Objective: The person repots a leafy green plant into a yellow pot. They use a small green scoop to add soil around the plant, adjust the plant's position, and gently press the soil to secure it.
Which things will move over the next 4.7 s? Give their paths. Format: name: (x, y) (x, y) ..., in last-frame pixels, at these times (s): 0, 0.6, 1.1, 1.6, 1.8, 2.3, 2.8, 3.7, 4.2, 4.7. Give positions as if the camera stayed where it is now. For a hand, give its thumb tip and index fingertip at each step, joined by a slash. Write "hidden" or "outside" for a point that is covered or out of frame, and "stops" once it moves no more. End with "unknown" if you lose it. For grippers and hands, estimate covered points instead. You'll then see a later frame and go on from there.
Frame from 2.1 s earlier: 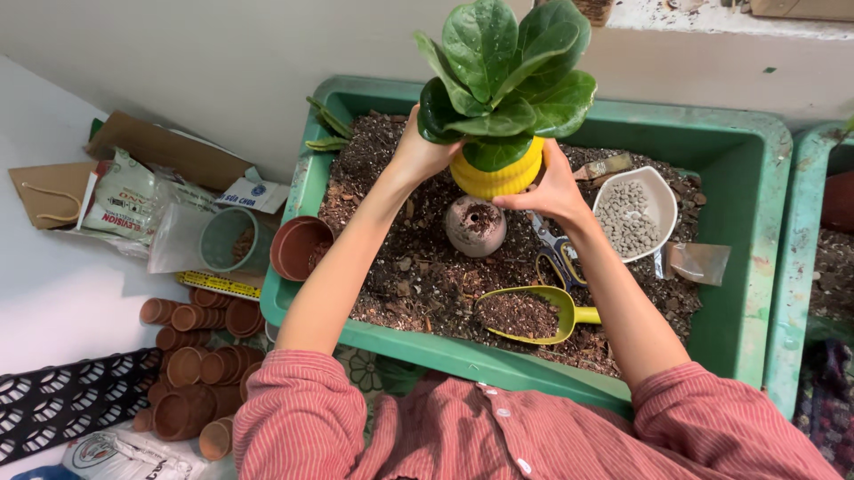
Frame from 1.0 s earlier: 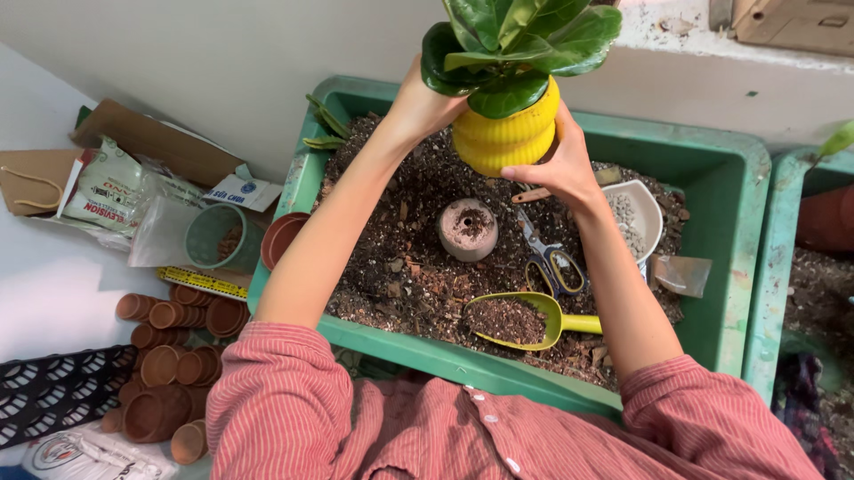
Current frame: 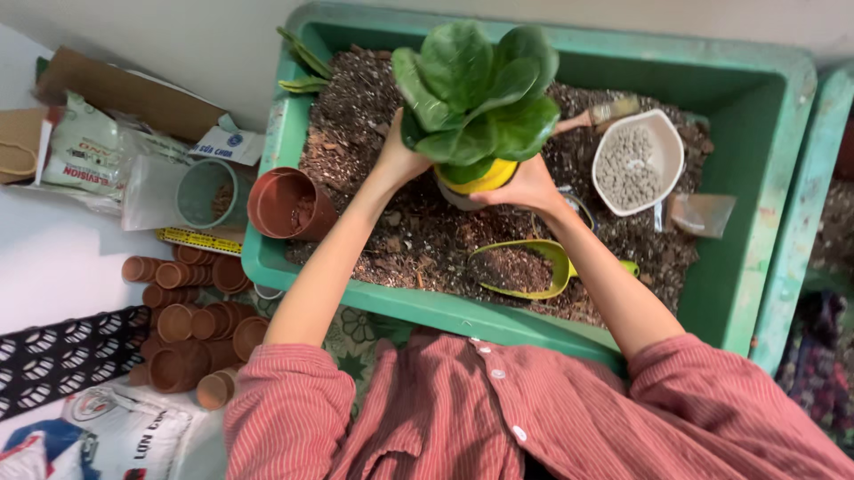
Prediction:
leafy green plant in yellow pot: (475, 120) (454, 176) (447, 170) (437, 172) (434, 175) (426, 175) (423, 182) (404, 188) (402, 182) (439, 158)
lime green plastic scoop: (536, 268) (536, 268) (536, 268) (536, 268) (536, 268) (536, 268) (536, 268) (536, 268) (533, 294) (595, 195)
left hand: (458, 135)/(455, 113) (437, 174)/(440, 167) (426, 177)/(425, 163) (412, 202)/(409, 177) (405, 201)/(401, 178) (402, 206)/(396, 180) (416, 203)/(415, 181) (397, 216)/(397, 197) (393, 212)/(397, 199) (435, 190)/(419, 162)
right hand: (475, 198)/(483, 129) (462, 227)/(482, 170) (496, 205)/(506, 139) (491, 191)/(500, 143) (495, 191)/(499, 145) (491, 195)/(488, 150) (484, 207)/(484, 156) (557, 263)/(579, 256) (549, 283)/(560, 288) (640, 173)/(662, 201)

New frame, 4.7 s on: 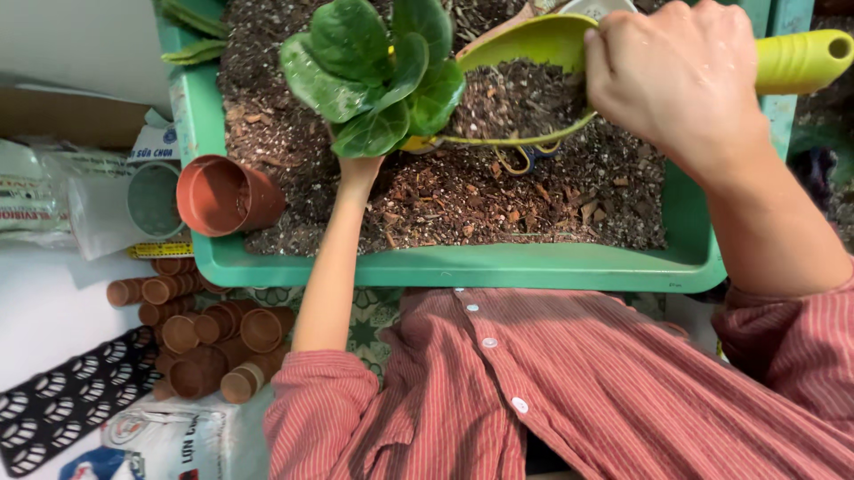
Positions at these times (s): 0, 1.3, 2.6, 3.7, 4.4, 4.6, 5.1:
leafy green plant in yellow pot: (375, 83) (373, 82) (379, 79) (393, 90) (388, 83) (393, 91) (391, 97)
lime green plastic scoop: (547, 80) (488, 61) (495, 63) (580, 74) (540, 187) (520, 192) (472, 200)
left hand: (383, 122)/(356, 94) (408, 115)/(318, 65) (409, 106)/(319, 62) (409, 115)/(352, 65) (410, 118)/(336, 68) (408, 117)/(354, 75) (398, 120)/(348, 81)
right hand: (599, 30)/(634, 58) outside/(580, 25) (542, 16)/(588, 49) (637, 39)/(660, 47) (569, 196)/(571, 155) (551, 201)/(542, 159) (500, 204)/(478, 171)

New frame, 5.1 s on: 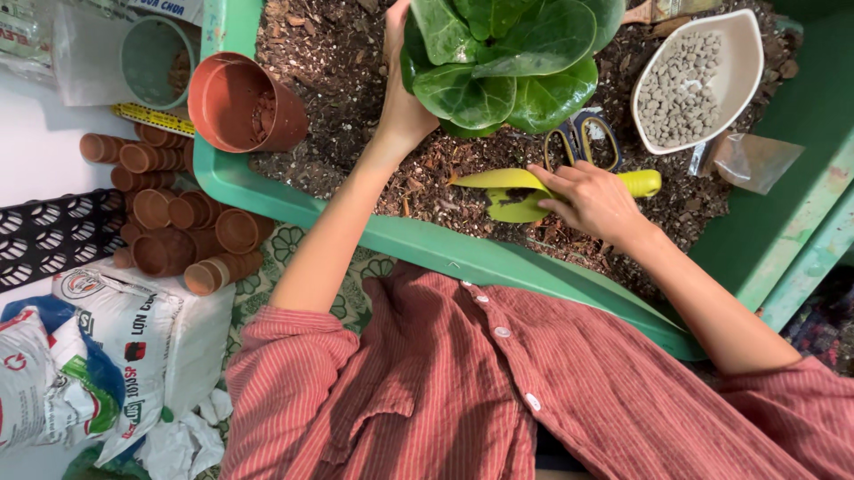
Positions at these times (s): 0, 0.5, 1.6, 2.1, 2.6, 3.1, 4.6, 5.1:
leafy green plant in yellow pot: (504, 53) (506, 47) (500, 54) (522, 32) (522, 32) (522, 32) (491, 38) (473, 29)
lime green plastic scoop: (518, 191) (514, 203) (582, 190) (610, 191) (583, 206) (588, 212) (720, 200) (706, 193)
left hand: (481, 78)/(448, 12) (480, 71)/(450, 10) (462, 98)/(389, 40) (458, 137)/(414, 92) (566, 225)/(567, 202) (547, 225)/(548, 222) (491, 104)/(477, 74) (465, 103)/(458, 59)
right hand: (543, 205)/(534, 163) (543, 205)/(546, 191) (625, 193)/(622, 157) (646, 197)/(649, 164) (615, 214)/(617, 186) (626, 222)/(632, 194) (779, 228)/(787, 219) (764, 221)/(777, 210)

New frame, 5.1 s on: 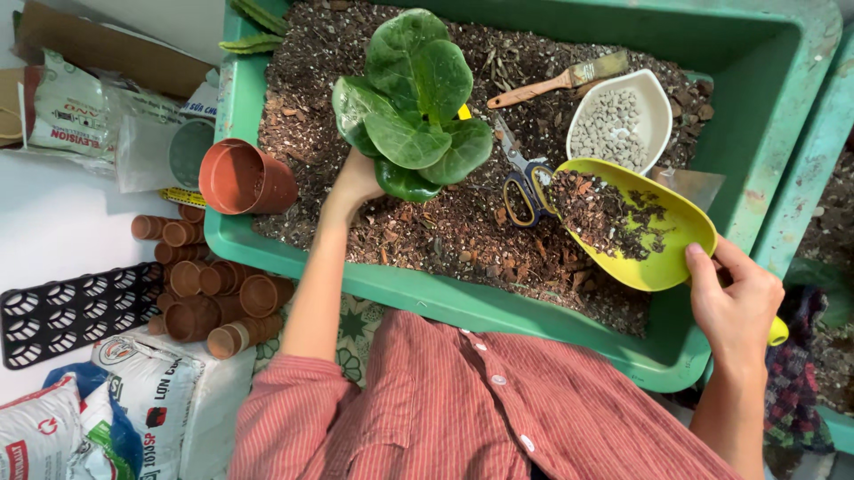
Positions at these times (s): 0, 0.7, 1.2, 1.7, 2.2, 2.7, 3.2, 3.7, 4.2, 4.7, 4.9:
leafy green plant in yellow pot: (412, 107) (434, 91) (431, 101) (428, 114) (411, 117) (413, 124) (409, 115) (404, 113) (398, 107) (403, 104) (417, 105)
lime green plastic scoop: (643, 227) (645, 209) (643, 211) (647, 218) (648, 219) (621, 202) (570, 121) (524, 98) (514, 104) (598, 106) (597, 194)
left hand: (419, 165)/(410, 129) (398, 163)/(391, 150) (394, 129)/(383, 109) (436, 170)/(403, 153) (447, 176)/(419, 146) (437, 174)/(404, 142) (435, 129)/(419, 117) (436, 127)/(412, 118) (437, 127)/(417, 111) (441, 133)/(423, 118) (446, 143)/(431, 131)
right hand: (697, 249)/(708, 238) (694, 234)/(704, 224) (695, 236)/(703, 228) (701, 239)/(711, 226) (702, 238)/(711, 224) (676, 212)/(684, 191) (633, 91)/(627, 53) (572, 44)/(560, 6) (567, 45)/(552, 20) (645, 105)/(679, 69) (615, 227)/(652, 164)

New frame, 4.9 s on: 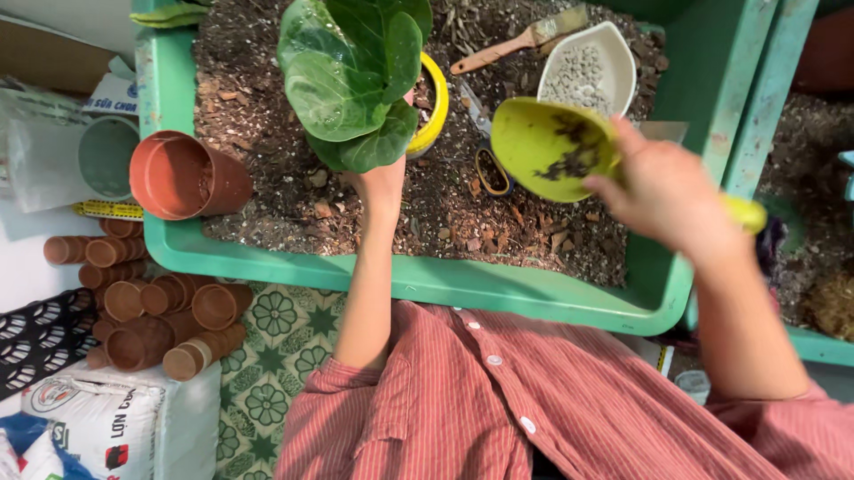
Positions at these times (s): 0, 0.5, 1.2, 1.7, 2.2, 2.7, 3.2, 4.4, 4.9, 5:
leafy green plant in yellow pot: (363, 80) (412, 78) (412, 78) (412, 78) (412, 78) (412, 78) (412, 78) (398, 91) (414, 92) (390, 91)
lime green plastic scoop: (563, 151) (688, 260) (620, 219) (621, 207) (557, 211) (562, 218) (603, 225) (696, 216) (677, 214) (668, 213)
blue and yellow scissors: (486, 144) (486, 144) (505, 150) (453, 185) (440, 201) (438, 226) stops
left hand: (400, 120)/(382, 109) (413, 186)/(359, 162) (534, 203)/(535, 161) (480, 239)/(474, 214) (471, 253)/(460, 229) (444, 231)/(432, 223) (467, 176)/(382, 150) (467, 119)/(440, 117) (448, 154)/(435, 118) (429, 161)/(418, 120)
right hand: (585, 182)/(613, 113) (704, 301)/(739, 248) (618, 258)/(656, 213) (641, 241)/(640, 199) (580, 229)/(570, 189) (606, 232)/(599, 190) (652, 240)/(646, 195) (737, 245)/(733, 224) (728, 242)/(719, 222) (717, 241)/(711, 218)

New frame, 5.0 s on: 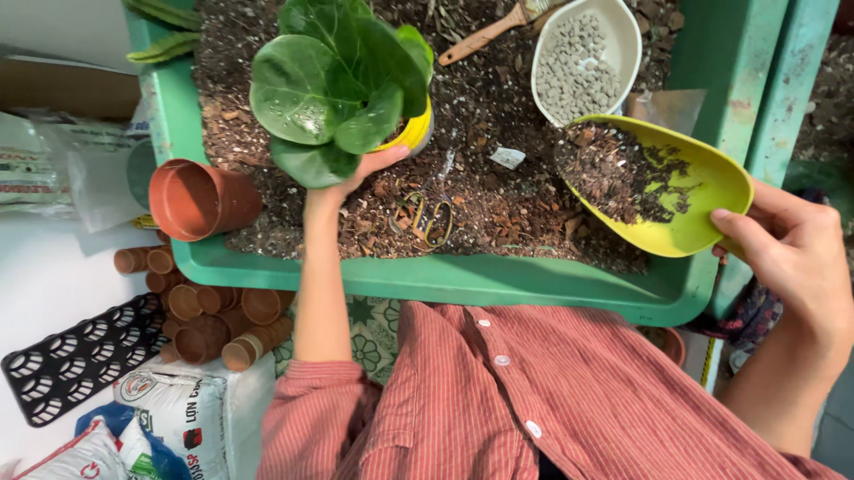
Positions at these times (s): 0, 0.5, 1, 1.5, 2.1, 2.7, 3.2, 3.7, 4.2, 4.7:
leafy green plant in yellow pot: (344, 88) (344, 93) (332, 92) (328, 99) (319, 112) (317, 109) (314, 102) (321, 86) (331, 89) (331, 119)
lime green plastic scoop: (664, 187) (622, 174) (568, 122) (546, 98) (439, 83) (428, 89) (443, 92) (460, 121) (502, 167) (531, 213)
left hand: (404, 151)/(392, 110) (396, 157)/(382, 109) (420, 107)/(377, 104) (386, 104)/(351, 104) (354, 108)/(330, 100) (356, 107)/(321, 102) (374, 117)/(353, 112) (362, 171)/(301, 142) (353, 140)/(271, 86) (364, 161)/(273, 89)
right hand: (720, 215)/(715, 189) (679, 193)/(673, 153) (637, 129)/(624, 97) (618, 96)/(600, 72) (486, 41)/(493, 14) (475, 46)/(490, 3) (492, 63)/outside (508, 105)/(511, 50) (560, 179)/(560, 160) (577, 229)/(579, 217)

